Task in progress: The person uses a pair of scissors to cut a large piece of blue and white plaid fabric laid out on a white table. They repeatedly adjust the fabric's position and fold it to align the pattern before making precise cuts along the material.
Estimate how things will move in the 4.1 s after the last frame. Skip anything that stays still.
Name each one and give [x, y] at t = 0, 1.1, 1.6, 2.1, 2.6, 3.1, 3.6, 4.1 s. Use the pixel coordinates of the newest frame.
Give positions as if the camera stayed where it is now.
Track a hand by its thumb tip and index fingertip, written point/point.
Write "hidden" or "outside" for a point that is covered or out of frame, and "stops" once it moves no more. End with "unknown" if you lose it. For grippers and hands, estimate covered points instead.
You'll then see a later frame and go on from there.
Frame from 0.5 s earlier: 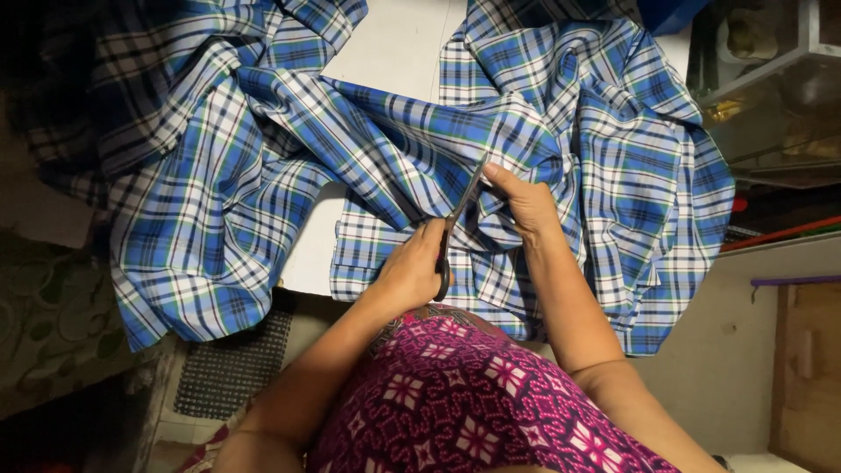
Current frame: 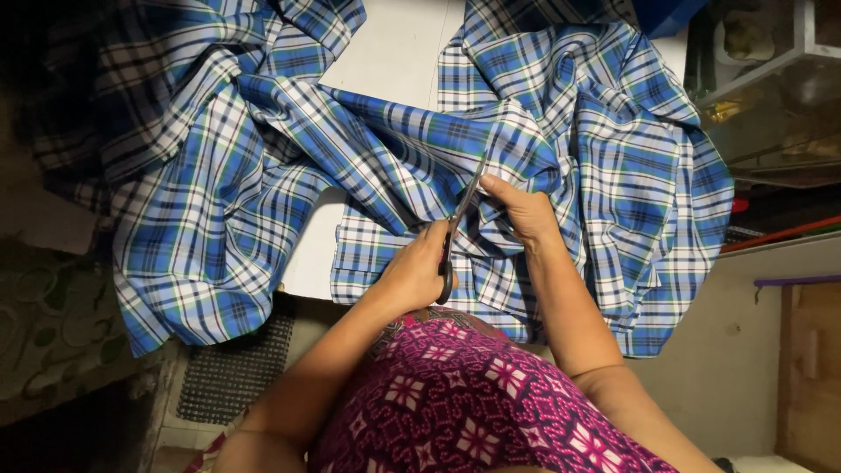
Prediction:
scissors with black and pink handles: [455, 226] [463, 205] [464, 187] [376, 154] [277, 62] [301, 87] [338, 136] [336, 142]
large blue and white plaid fabric: [204, 175] [204, 175] [204, 175] [194, 146] [181, 82] [191, 81] [238, 74] [238, 74]
blue and white plaid fabric piece: [598, 181] [596, 180] [593, 179] [575, 183] [561, 185] [536, 195] [520, 179] [524, 229]
left hand: [453, 281]/[452, 237] [465, 263]/[467, 217] [460, 250]/[464, 203] [365, 198]/[366, 156] [298, 123]/[275, 72] [313, 131]/[293, 79] [338, 187]/[327, 130] [358, 190]/[330, 132]
right hand: [481, 189]/[488, 182] [463, 201]/[479, 182] [465, 210]/[480, 181] [459, 274]/[476, 224] [508, 239]/[527, 221] outside [586, 171]/[654, 97] [583, 257]/[611, 242]

